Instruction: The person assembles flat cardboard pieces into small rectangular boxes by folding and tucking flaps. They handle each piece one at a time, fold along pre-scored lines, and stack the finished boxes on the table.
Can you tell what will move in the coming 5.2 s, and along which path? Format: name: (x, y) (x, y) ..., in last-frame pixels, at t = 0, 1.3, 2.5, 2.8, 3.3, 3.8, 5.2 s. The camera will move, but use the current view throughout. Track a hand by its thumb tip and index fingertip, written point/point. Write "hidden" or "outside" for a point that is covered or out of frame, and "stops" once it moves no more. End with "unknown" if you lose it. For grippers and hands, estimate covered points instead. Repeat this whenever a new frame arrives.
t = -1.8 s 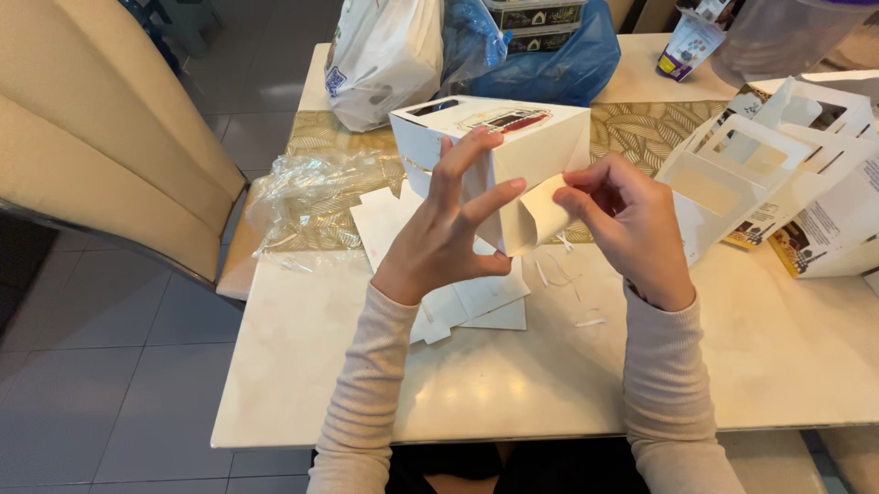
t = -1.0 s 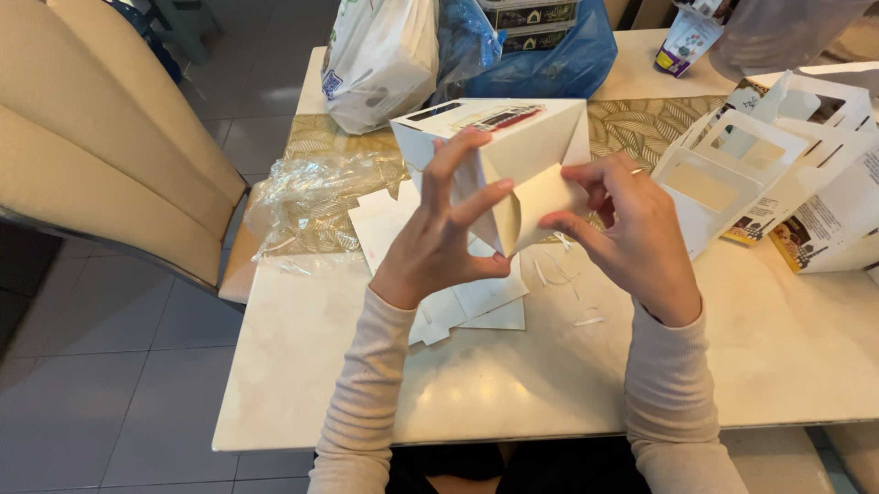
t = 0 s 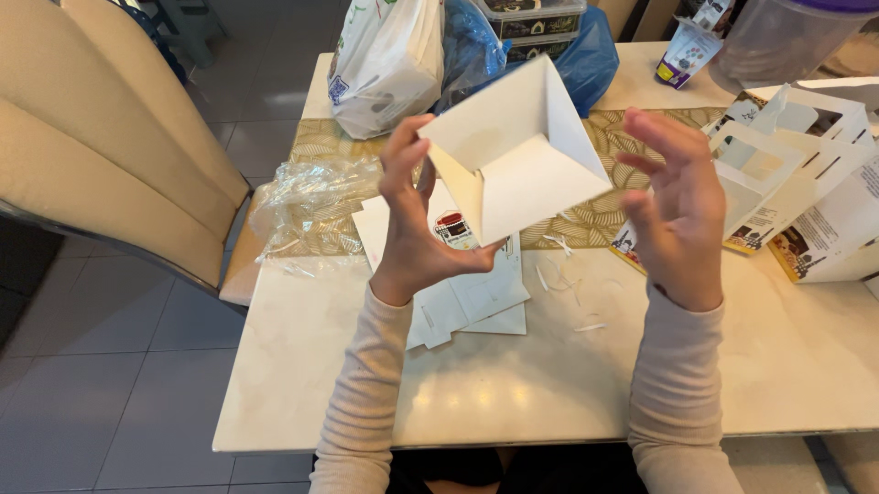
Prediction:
white cardboard gift box with handles: (511, 154) (455, 191) (625, 268) (621, 264) (628, 255) (589, 192) outside
left hand: (507, 241)/(425, 141) (394, 160)/(382, 142) (566, 350)/(534, 236) (568, 347)/(583, 246) (550, 299)/(563, 221) (478, 211)/(522, 187) (629, 231)/(628, 209)
right hand: (627, 197)/(645, 123) (659, 193)/(640, 195) (588, 242)/(581, 200) (582, 234)/(577, 200) (560, 226)/(555, 204) (694, 255)/(727, 230) (805, 266)/(851, 227)

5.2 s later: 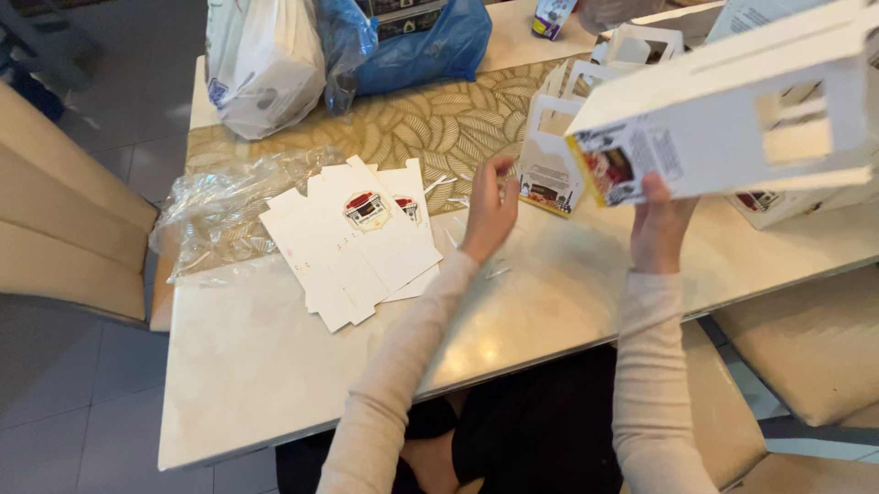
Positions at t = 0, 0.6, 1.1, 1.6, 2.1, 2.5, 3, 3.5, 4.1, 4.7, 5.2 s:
white cardboard gift box with handles: (721, 117) (674, 32) (683, 38) (672, 52) (612, 70) (610, 82) (615, 81) (607, 85) (610, 91) (654, 116) (666, 121)
white cardboard gift box with handles: (554, 162) (563, 160) (563, 158) (571, 163) (573, 170) (575, 170) (580, 169) (579, 166) (579, 178) (619, 206) (622, 208)
white cardboard gift box with handles: (635, 58) (635, 58) (635, 58) (635, 58) (635, 58) (635, 58) (635, 58) (635, 58) (691, 98) (861, 92) (863, 45)
left hand: (515, 178)/(510, 157) (547, 120)/(554, 120) (542, 134)/(544, 100) (541, 143)/(547, 126) (548, 132)/(545, 110) (554, 115)/(550, 102) (557, 120)/(557, 86) (549, 123)/(544, 98) (555, 155)/(534, 121) (592, 193)/(546, 134) (597, 117)/(560, 35)
right hand: (649, 178)/(683, 139) (612, 88)/(679, 36) (637, 89)/(693, 44) (624, 113)/(649, 71) (606, 130)/(684, 39) (618, 113)/(652, 75) (620, 126)/(650, 85) (642, 116)/(642, 94) (684, 99)/(698, 96) outside outside

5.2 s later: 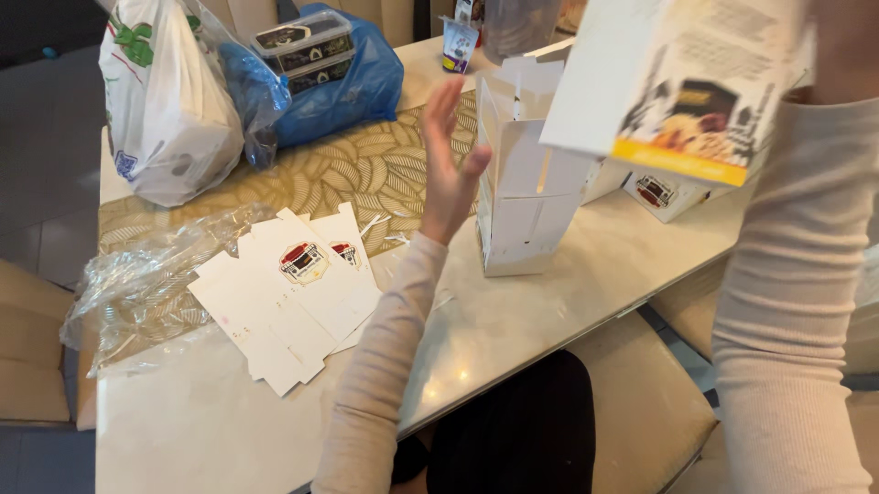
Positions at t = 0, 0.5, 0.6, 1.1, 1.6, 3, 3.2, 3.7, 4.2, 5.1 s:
white cardboard gift box with handles: (529, 154) (529, 154) (529, 154) (529, 154) (519, 156) (527, 190) (535, 186) (534, 180) stops
white cardboard gift box with handles: (680, 85) (540, 61) (544, 58) (631, 48) (651, 22) (525, 107) (544, 98) (550, 92) stops
left hand: (492, 158)/(448, 85) (503, 89)/outside (499, 83)/outside (486, 102)/outside (538, 224)/(447, 161) (494, 191)/(461, 151) (490, 167)/(476, 120) (493, 143)/(486, 90) (495, 154)/(470, 98) (497, 192)/(459, 114)
right hand: outside (662, 1)/outside (671, 36)/outside (720, 33)/outside (743, 5)/outside (613, 136)/(649, 22) (598, 135)/(638, 15) (567, 134)/(611, 28) (589, 207)/(616, 111) (574, 184)/(619, 118)

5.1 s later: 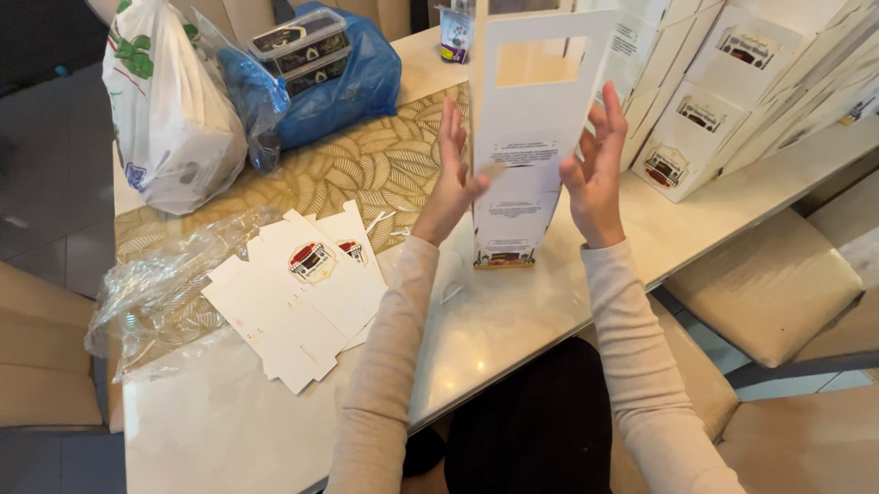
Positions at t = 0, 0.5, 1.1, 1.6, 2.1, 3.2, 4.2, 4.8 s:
white cardboard gift box with handles: (536, 80) (534, 79) (544, 72) (552, 72) (532, 88) stops
white foldable cardboard box with red logo: (291, 299) (291, 299) (291, 299) (291, 299) hidden (304, 266) (312, 287) (295, 298)
left hand: (486, 182)/(446, 104) (508, 222)/(450, 133) (507, 223)/(450, 136) (488, 188)/(470, 141) (459, 254)/(452, 230) (260, 288)/(270, 282) (266, 280)/(293, 288) (252, 313)/(255, 267)
right hand: (562, 169)/(608, 97) (548, 143)/(606, 84) (573, 137)/(621, 88) (589, 173)/(556, 144) (473, 264)/(471, 251) (340, 244)/(350, 236) (336, 249)/(330, 269) (312, 266)/(315, 231)

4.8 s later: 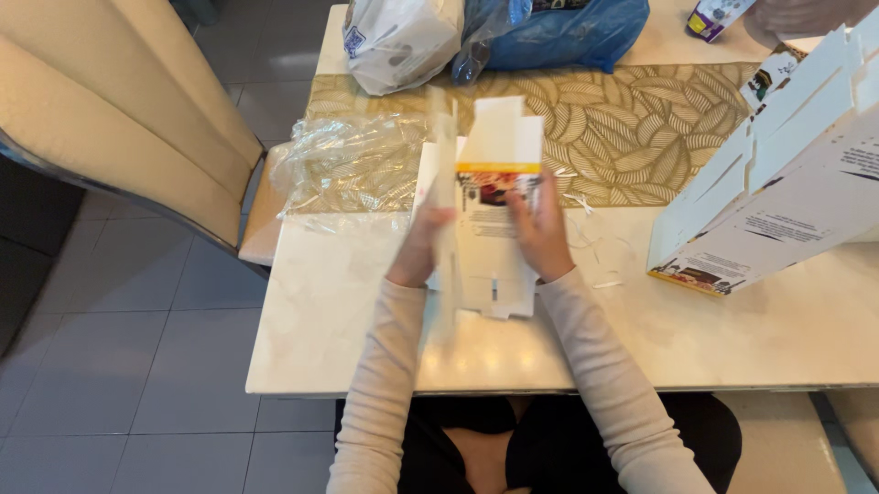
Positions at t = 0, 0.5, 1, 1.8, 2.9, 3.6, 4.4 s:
white foldable cardboard box with red logo: (483, 213) (490, 186) (488, 213) (515, 292) (488, 213) (466, 165) (456, 163)
left hand: (447, 208)/(453, 166) (442, 222)/(463, 165) (442, 184)/(466, 179) (482, 325)/(496, 264) (499, 271)/(379, 171) (527, 219)/(459, 191) (537, 209)/(477, 193)
right hand: (512, 189)/(528, 155) (471, 204)/(514, 141) (482, 224)/(511, 203) (536, 289)/(531, 270) (610, 258)/(647, 197) (541, 189)/(542, 203) (536, 163)/(535, 147)

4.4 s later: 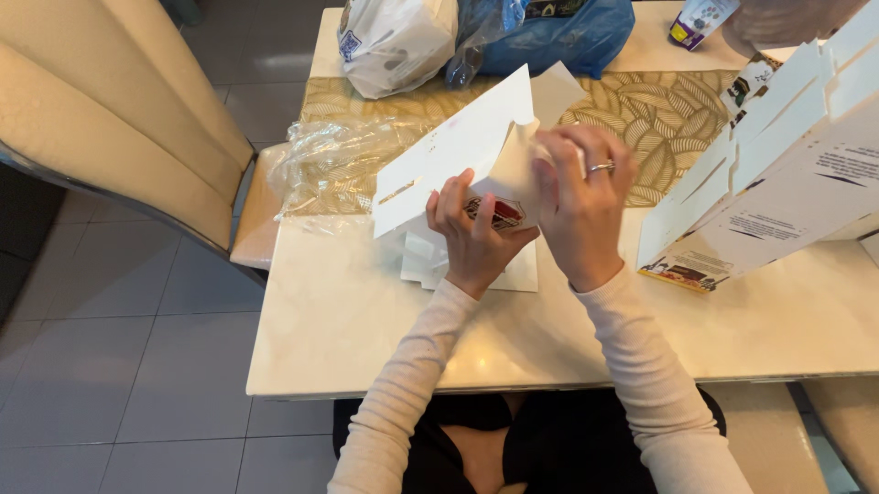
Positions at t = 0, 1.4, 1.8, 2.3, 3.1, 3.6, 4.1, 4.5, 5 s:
white foldable cardboard box with red logo: (474, 165) (483, 171) (477, 168) (529, 180) (534, 190) (526, 189) (529, 189) (526, 192) (535, 207)
left hand: (540, 212)/(485, 195) (529, 208)/(475, 196) (534, 213)/(464, 197) (549, 243)/(504, 214) (526, 250)/(496, 186) (520, 238)/(488, 178) (522, 244)/(489, 182) (512, 247)/(480, 183) (537, 275)/(506, 218)
right hand: (543, 166)/(544, 150) (521, 204)/(524, 202) (524, 211)/(523, 206) (499, 226)/(492, 194) (561, 205)/(586, 166) (532, 226)/(528, 206) (546, 228)/(549, 219) (569, 219)/(572, 213) (538, 229)/(543, 189)

